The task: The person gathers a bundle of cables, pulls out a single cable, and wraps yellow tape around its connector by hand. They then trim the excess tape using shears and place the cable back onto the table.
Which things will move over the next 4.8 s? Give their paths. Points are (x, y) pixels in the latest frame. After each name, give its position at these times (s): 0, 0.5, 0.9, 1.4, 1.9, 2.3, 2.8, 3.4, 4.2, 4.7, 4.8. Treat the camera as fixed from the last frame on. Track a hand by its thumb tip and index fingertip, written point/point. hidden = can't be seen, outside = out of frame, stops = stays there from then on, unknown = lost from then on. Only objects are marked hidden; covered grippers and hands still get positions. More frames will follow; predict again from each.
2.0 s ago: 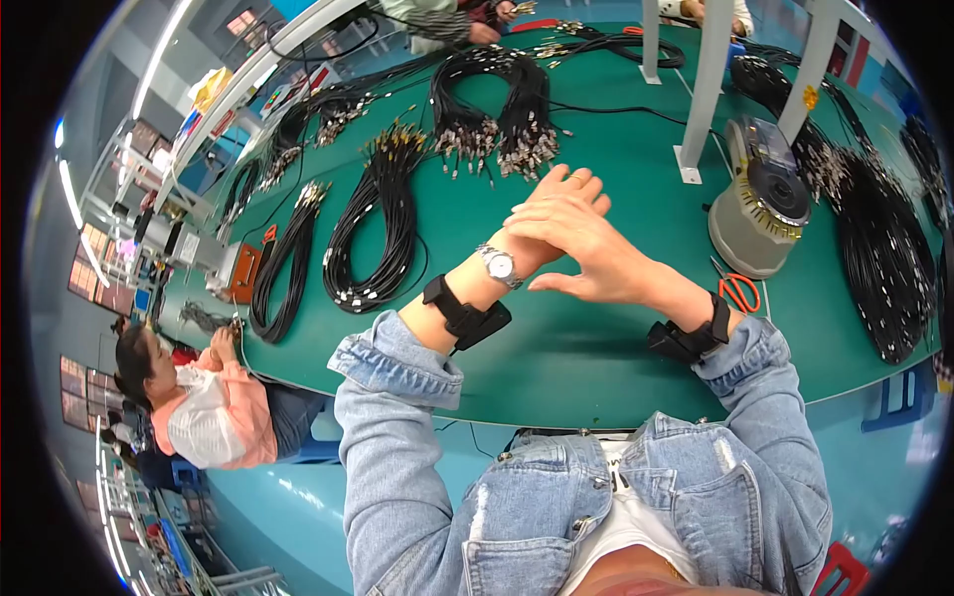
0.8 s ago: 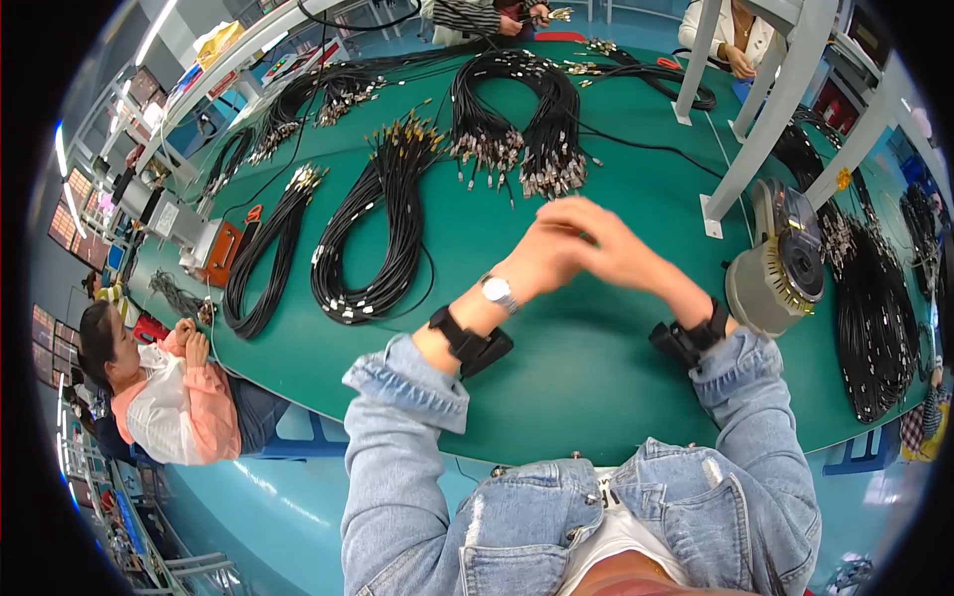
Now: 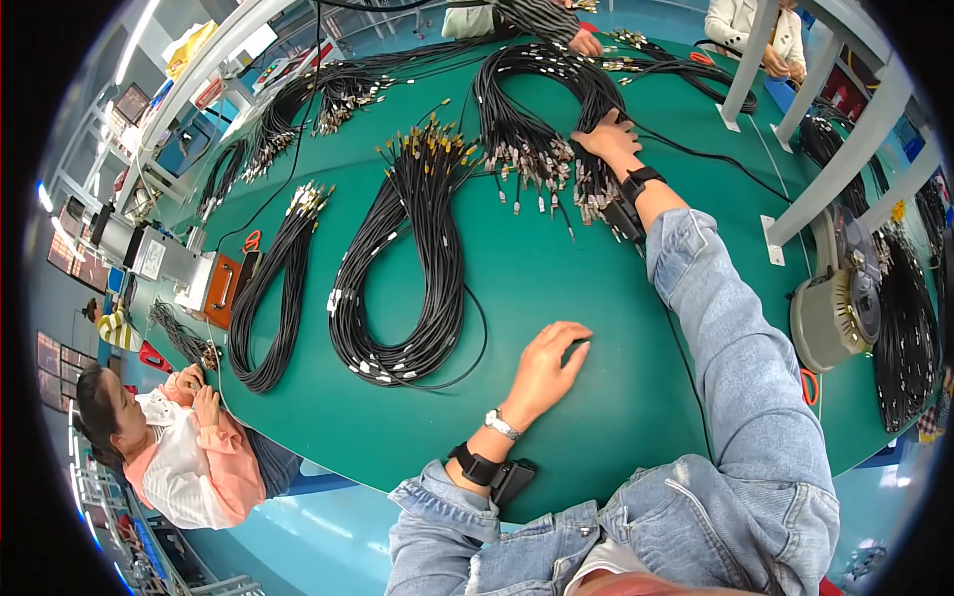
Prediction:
bundle of black cables with silver connectors: (546, 60) (538, 62) (540, 67) (573, 69) (557, 72) (558, 78) (563, 69) (552, 79) outside (185, 435) outside
left hand: (585, 349)/(586, 337) (573, 355)/(573, 345) (575, 366)/(576, 354) unknown
right hand: (573, 135)/(616, 111) (584, 148)/(605, 116) (600, 175)/(619, 135) (613, 163)/(626, 124) (576, 121)/(581, 103) (600, 110)/(618, 116) (611, 94)/(626, 98) (606, 114)/(618, 119) (600, 37)/(614, 45) (706, 542)/(752, 559) outside

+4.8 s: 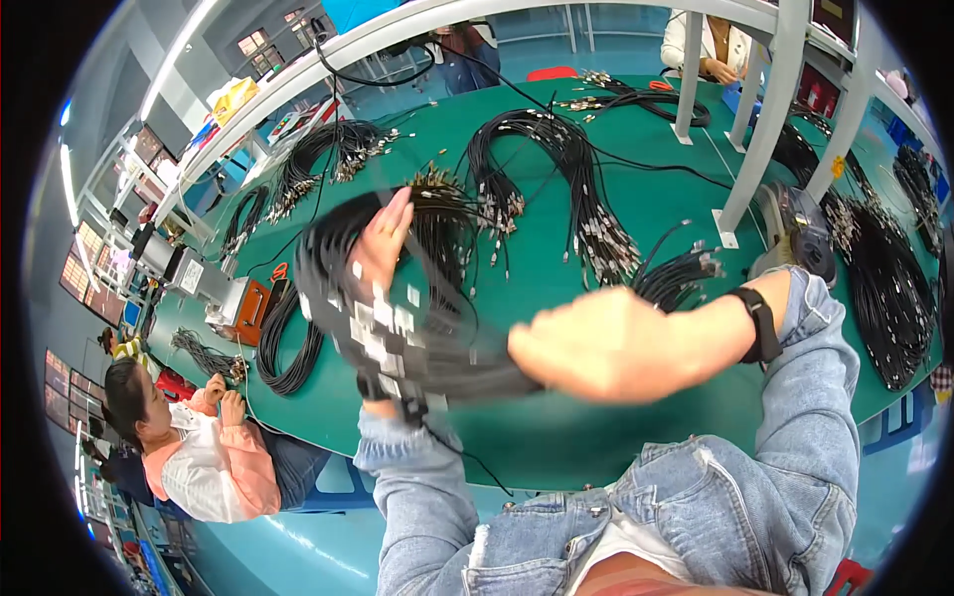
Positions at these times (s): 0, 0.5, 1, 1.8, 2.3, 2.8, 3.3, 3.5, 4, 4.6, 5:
bundle of black cables with silver connectors: (373, 335) (480, 536) (523, 509) (546, 475) (549, 430) (566, 406) (558, 399) stops
single black cable: hidden hidden hidden hidden hidden (518, 105) (489, 106) (510, 263) (412, 415) (591, 148) (679, 119)
left hand: (382, 250)/(399, 203) (325, 453)/(380, 412) (374, 547)/(400, 486) (482, 399)/(480, 373) (502, 368)/(498, 346) (495, 320)/(489, 314) (483, 300)/(467, 288) (495, 267)/(475, 243) (489, 367)/(541, 330) (520, 409)/(615, 372) outside
right hand: (552, 365)/(540, 349) (579, 521)/(560, 516) (667, 439)/(671, 435) (703, 393)/(704, 386) (697, 303)/(701, 301) (644, 279)/(624, 264) (537, 152)/(536, 148) (564, 251)/(566, 248) (539, 293)/(540, 291) (637, 74)/(635, 76) (746, 67)/(737, 67)

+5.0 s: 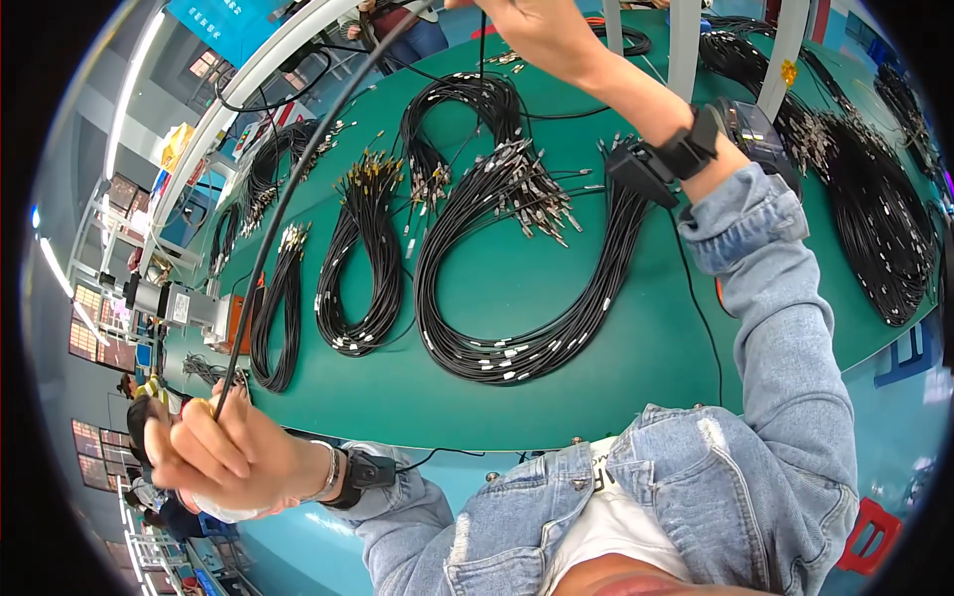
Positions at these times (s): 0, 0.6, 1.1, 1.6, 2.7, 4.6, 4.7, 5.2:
bundle of black cables with silver connectors: (501, 359) (501, 359) (501, 359) (503, 356) (473, 351) (494, 373) (480, 388) (464, 331)
single black cable: (306, 156) (400, 335) (474, 339) hidden hidden hidden hidden hidden
left hand: (161, 487)/(177, 472) (184, 352)/(206, 322) (347, 237)/(366, 238) (457, 199)/(455, 195) (338, 197)/(375, 176) (446, 255)/(431, 240) (448, 252)/(435, 241) (453, 198)/(446, 189)
right hand: (471, 3)/(470, 7) (524, 170)/(521, 169) (595, 242)/(594, 236) (580, 259)/(577, 246) (405, 215)/(403, 213) (596, 315)/(582, 307) (578, 342)/(569, 333) (533, 292)/(526, 282)

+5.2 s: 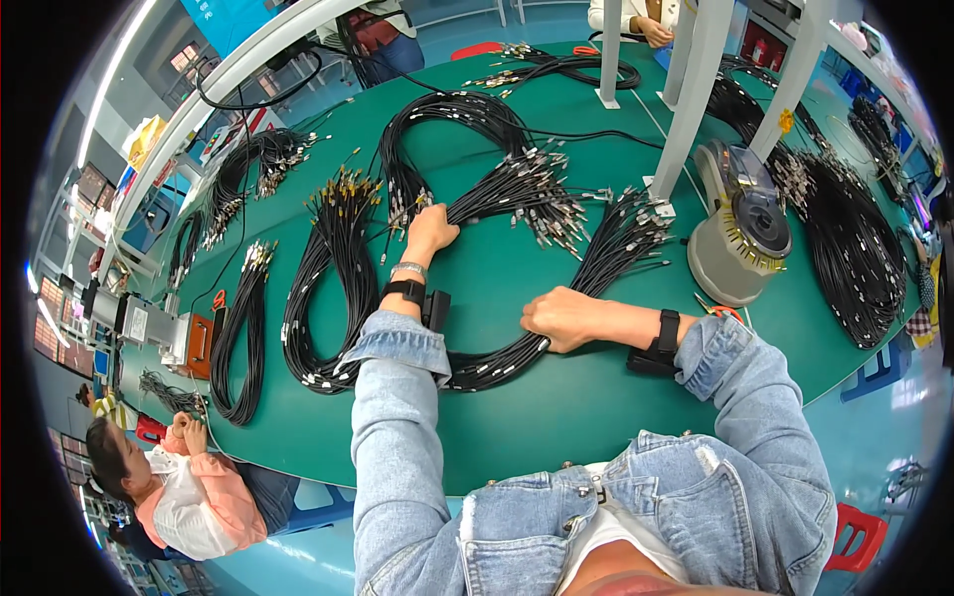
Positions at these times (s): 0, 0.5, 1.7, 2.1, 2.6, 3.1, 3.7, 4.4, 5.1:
bundle of black cables with silver connectors: (458, 374) (441, 403) (352, 387) (367, 409) (389, 382) stops
orange-handled shears: (724, 311) (724, 311) (724, 311) (724, 311) (724, 311) (720, 334) (721, 336) (717, 319) (721, 317)
black cable with yellow-taped connector: hidden hidden hidden hidden hidden hidden (531, 445) (508, 445) (568, 433)
left hand: (451, 227)/(443, 216) (439, 236)/(432, 211) (410, 436)/(408, 445) (528, 460)/(517, 433) (570, 425)/(560, 396) (641, 375)/(642, 345) (632, 380)/(629, 376) (607, 382)/(609, 374) (658, 364)/(658, 363)
right hand: (549, 339)/(541, 328) (511, 399)/(503, 390) (465, 478)/(452, 461) (573, 446)/(549, 418) (733, 375)/(731, 350) (767, 342)/(768, 330) (757, 357)/(756, 347) (751, 342)/(749, 333) (817, 272)/(809, 269)

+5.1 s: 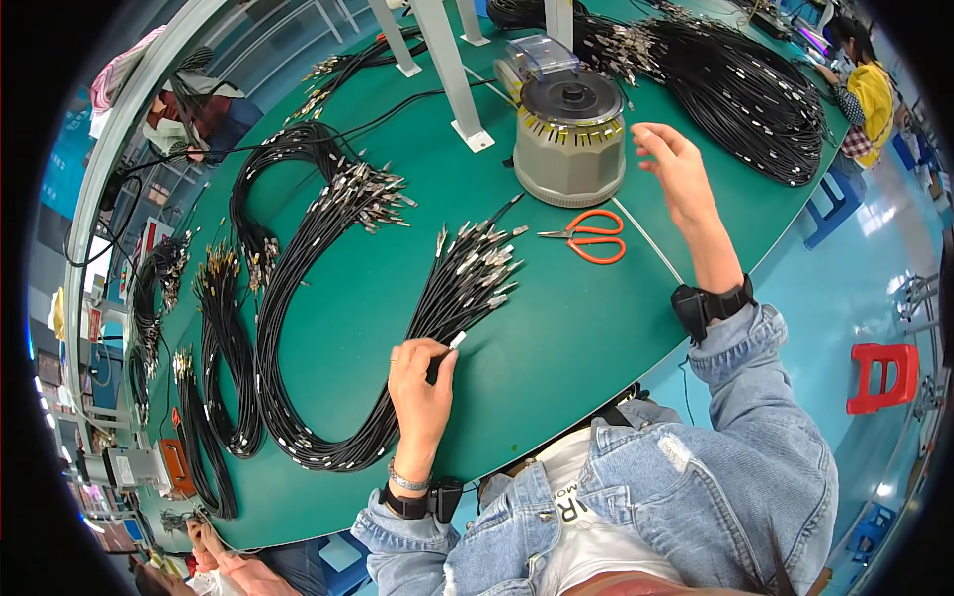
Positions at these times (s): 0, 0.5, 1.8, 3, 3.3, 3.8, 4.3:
piece of yellow tape: hidden (608, 132) hidden (446, 348) stops
left hand: (447, 355)/(440, 355) (452, 348)/(447, 350) (412, 364)/(406, 357) (414, 364)/(401, 351) (414, 363)/(406, 347) (415, 362)/(408, 352) (409, 364)/(406, 361)
right hand: (641, 133)/(632, 135) (616, 126)/(609, 130) unknown

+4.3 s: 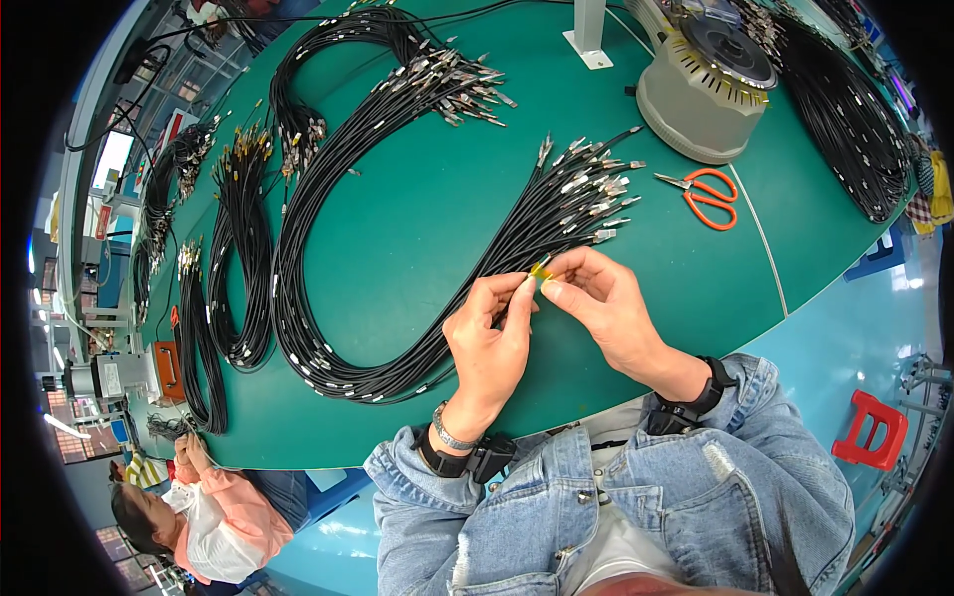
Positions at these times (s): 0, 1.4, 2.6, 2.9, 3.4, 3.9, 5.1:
black cable with yellow-taped connector: (385, 402) (387, 396) (409, 395) stops
black cable with silver connector: hidden hidden hidden hidden (415, 412) (469, 409) (535, 382)
piece of yellow tape: (540, 274) (544, 279) (595, 330) (595, 330) (595, 330) hidden hidden
left hand: (529, 286)/(523, 282) (526, 283)/(538, 300) (590, 327)/(582, 299) (559, 277)/(551, 256) (560, 317)/(553, 314) (642, 295)/(640, 279) (713, 251)/(713, 240)
right hand: (549, 288)/(545, 276) (552, 285)/(550, 285) (649, 246)/(638, 246) (720, 206)/(707, 205) (706, 263)/(694, 259) (736, 242)/(717, 229) (819, 130)/(810, 125)

